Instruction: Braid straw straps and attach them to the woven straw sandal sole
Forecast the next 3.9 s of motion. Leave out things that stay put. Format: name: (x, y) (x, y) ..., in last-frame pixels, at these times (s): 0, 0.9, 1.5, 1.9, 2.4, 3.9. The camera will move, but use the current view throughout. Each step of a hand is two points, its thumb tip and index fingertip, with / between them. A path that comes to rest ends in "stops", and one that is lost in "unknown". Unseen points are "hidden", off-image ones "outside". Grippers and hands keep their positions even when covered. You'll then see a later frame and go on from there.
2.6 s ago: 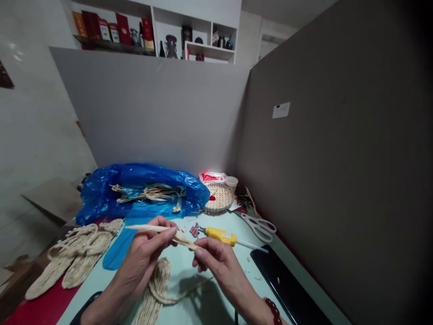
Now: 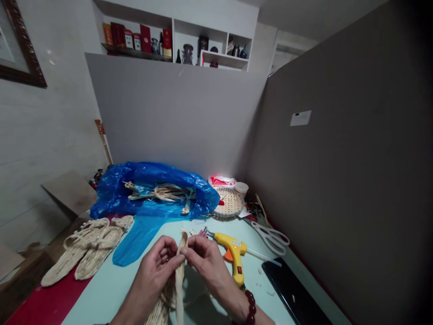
left hand: (184, 249)/(177, 253) (176, 249)/(171, 249) (157, 192)/(156, 194) (156, 178)/(155, 173) (153, 184)/(151, 180) unknown
right hand: (181, 247)/(184, 257) (178, 246)/(182, 252) (183, 199)/(174, 189) (184, 183)/(185, 176) (185, 186)/(188, 183) (170, 201)/(173, 199)

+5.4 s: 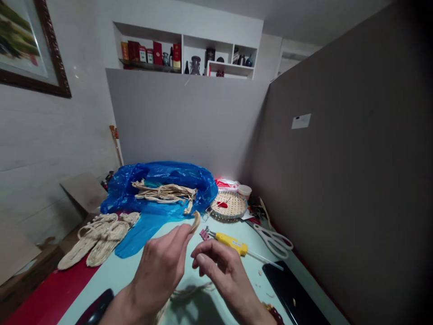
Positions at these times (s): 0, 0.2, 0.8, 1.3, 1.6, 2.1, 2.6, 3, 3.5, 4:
wide pale corn husk strip: (187, 237) (195, 218) (196, 226) (196, 232) (199, 233) (215, 230) (201, 272) (205, 270) (215, 262) (220, 296)
right hand: (196, 257)/(193, 260) (183, 285)/(177, 276) outside/(152, 292) unknown

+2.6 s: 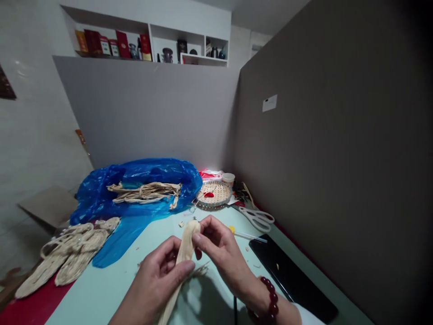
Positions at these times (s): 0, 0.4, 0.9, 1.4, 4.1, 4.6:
wide pale corn husk strip: (183, 259) (189, 257) (199, 248) (204, 277) (146, 252) (118, 253)
thin corn husk strip: hidden hidden hidden hidden (165, 260) (224, 132)
left hand: (198, 254)/(192, 261) (193, 258)/(190, 274) (191, 257)/(183, 274) unknown
right hand: (191, 234)/(200, 239) (194, 230)/(196, 231) (211, 211)/(218, 212) (194, 236)/(199, 232) (161, 273)/(194, 253) (241, 121)/(235, 111)

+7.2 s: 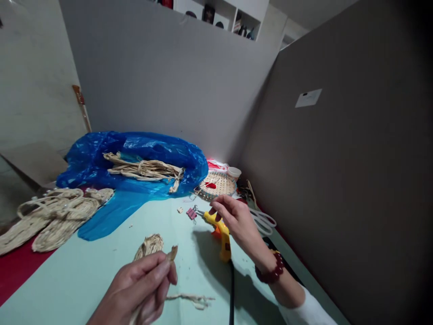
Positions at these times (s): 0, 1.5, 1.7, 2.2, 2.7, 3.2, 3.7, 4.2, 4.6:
wide pale corn husk strip: hidden (139, 296) (143, 284) (158, 252) (162, 265) (153, 292) (176, 280) (176, 273) (177, 275)
pink binder clip: (192, 213) (195, 219) (197, 215) (200, 213) (196, 218) stops
right hand: (212, 203)/(210, 214) (196, 221)/(200, 226) (198, 215)/(202, 225) (201, 213)/(205, 224) (203, 225)/(196, 224) (197, 227)/(190, 221) (170, 259)/(179, 265) (178, 244)/(183, 245) (180, 253)/(184, 252)

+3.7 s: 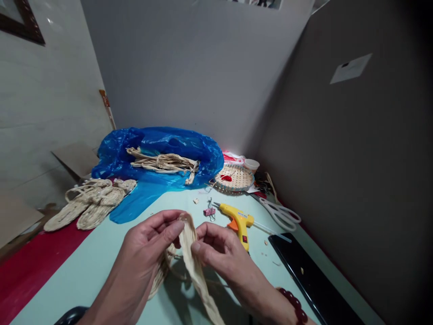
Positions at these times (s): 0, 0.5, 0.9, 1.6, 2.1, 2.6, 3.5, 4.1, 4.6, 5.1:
wide pale corn husk strip: (194, 265) (193, 258) (194, 260) (198, 255) (199, 264) (200, 260) (198, 237) (195, 230) (192, 231) (202, 265)
left hand: (191, 220)/(186, 215) (198, 235)/(190, 236) (195, 231)/(191, 228) (196, 233)/(198, 230) (195, 243)/(190, 249) (200, 240)/(199, 234) (192, 228)/(191, 225) (202, 237)/(195, 220) (191, 226)/(189, 228) (194, 226)/(192, 232)
right hand: (187, 244)/(196, 251) (194, 231)/(199, 233) (196, 240)/(201, 240) (190, 235)/(197, 238) (192, 244)/(195, 249) (197, 240)/(199, 244) (206, 223)/(210, 231) (203, 225)/(209, 245) (199, 235)/(201, 252) (200, 237)/(200, 238)

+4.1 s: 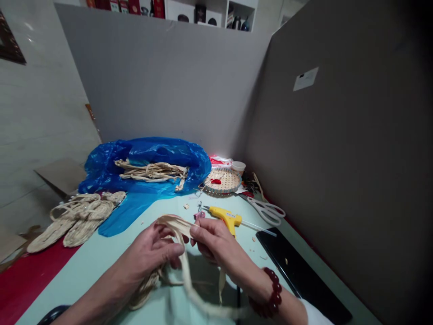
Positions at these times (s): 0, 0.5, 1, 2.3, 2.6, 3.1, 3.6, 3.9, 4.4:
wide pale corn husk strip: (181, 233) (179, 234) (188, 265) (181, 267) (182, 269) (179, 272) (182, 272) (185, 270) (183, 274)
left hand: (186, 238)/(183, 224) (176, 230)/(176, 231) (179, 229)/(179, 236) (190, 244)/(186, 234) (190, 245)/(187, 237) (188, 243)/(180, 243) (191, 246)/(182, 250) (190, 246)/(188, 247) (186, 231)/(181, 240)
right hand: (188, 227)/(195, 246) (185, 237)/(188, 253) (186, 239)/(186, 240) (175, 253)/(185, 248) (180, 258)/(185, 251) (175, 251)/(183, 249) (182, 257)/(184, 251) (187, 258)/(186, 250) (171, 258)/(182, 256)

